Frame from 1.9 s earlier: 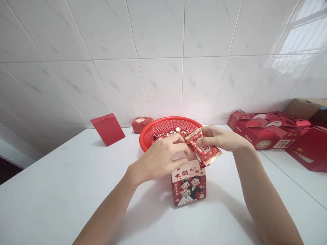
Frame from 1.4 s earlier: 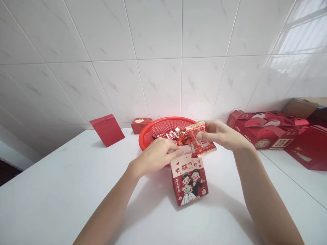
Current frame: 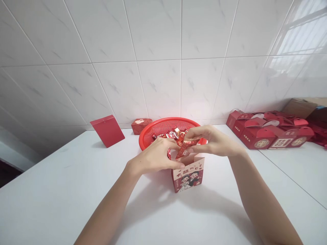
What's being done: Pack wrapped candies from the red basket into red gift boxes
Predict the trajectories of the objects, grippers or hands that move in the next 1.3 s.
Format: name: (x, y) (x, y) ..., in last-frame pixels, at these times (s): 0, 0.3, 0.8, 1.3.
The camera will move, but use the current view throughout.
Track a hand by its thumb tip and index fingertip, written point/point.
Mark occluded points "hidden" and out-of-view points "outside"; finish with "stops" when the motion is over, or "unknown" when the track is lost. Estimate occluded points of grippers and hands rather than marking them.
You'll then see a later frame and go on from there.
red and gold candy packet: (190, 147) (191, 149) (187, 159) hidden
left hand: (185, 164)/(179, 163) (184, 165)/(177, 162) (184, 165)/(183, 156) (179, 160)/(187, 150)
right hand: (187, 151)/(187, 148) (188, 151)/(196, 151) (191, 150)/(186, 146) (195, 159)/(185, 147)

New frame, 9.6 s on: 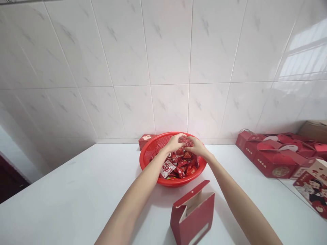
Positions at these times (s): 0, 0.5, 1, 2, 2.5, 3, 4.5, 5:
bunch of red wrapped candies: (186, 142) (197, 139) (195, 138) stops
left hand: (184, 144)/(188, 138) (190, 157)/(192, 154) (181, 148)/(186, 148) (189, 157)/(192, 156) (190, 170)/(191, 156) (189, 168)/(189, 163) (188, 137)/(183, 141) (186, 142)/(185, 141)
right hand: (185, 148)/(183, 141) (190, 137)/(193, 138) (188, 137)/(192, 140) (192, 136)/(193, 138) (191, 137)/(193, 139) (191, 138)/(193, 139) (193, 135)/(193, 136) (190, 138)/(190, 136)

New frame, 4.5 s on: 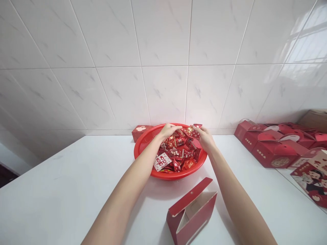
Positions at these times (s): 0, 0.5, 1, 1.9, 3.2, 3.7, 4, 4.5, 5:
bunch of red wrapped candies: (194, 131) (192, 132) (192, 132) (193, 133) (193, 133) (191, 135) (190, 138) (193, 142) (199, 144)
left hand: (186, 128)/(180, 132) (184, 134)/(182, 132) (181, 134)/(182, 133) (180, 139)/(181, 139) (187, 170)/(187, 167) (188, 170)/(185, 168) (187, 168)/(185, 164) (192, 174)/(190, 168) (191, 168)/(188, 165)
right hand: (191, 126)/(191, 127) (188, 129)/(188, 127) (188, 130)/(188, 129) (190, 128)/(191, 129) (189, 130)/(190, 130) (187, 135)/(188, 134) (187, 138)/(189, 139) (191, 142)/(195, 144) (196, 143)/(195, 139)

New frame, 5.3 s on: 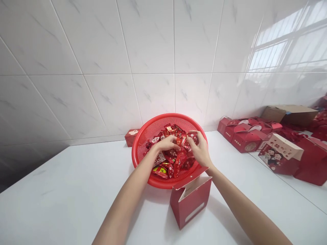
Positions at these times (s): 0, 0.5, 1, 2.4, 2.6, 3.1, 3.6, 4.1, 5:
bunch of red wrapped candies: (192, 138) (195, 138) (194, 137) (189, 133) (189, 132) (192, 131) (188, 132) (186, 132) (186, 134)
white candy packet with red characters: hidden hidden hidden hidden (189, 154) (180, 129) (180, 127) (178, 131) (175, 134)
left hand: (184, 151)/(181, 150) (186, 160)/(189, 154) (188, 163)/(194, 158) (190, 154)/(189, 153) (188, 155)/(186, 154) (179, 133)/(179, 131) (177, 128)/(175, 129) (179, 129)/(178, 129) (173, 134)/(175, 124)
right hand: (189, 136)/(188, 134) (192, 136)/(192, 133) (192, 135)/(191, 132) (187, 129)/(188, 131) (187, 130)/(188, 130) (190, 127)/(191, 128) (185, 129)/(185, 128) (183, 131)/(183, 129) (183, 131)/(185, 127)

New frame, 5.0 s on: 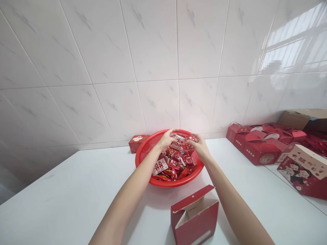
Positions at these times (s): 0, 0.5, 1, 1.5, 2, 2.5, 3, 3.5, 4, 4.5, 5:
white candy packet with red characters: (178, 142) (178, 142) (180, 141) (180, 141) (185, 145) (182, 140) (182, 139) (182, 141) (180, 142) hidden hidden

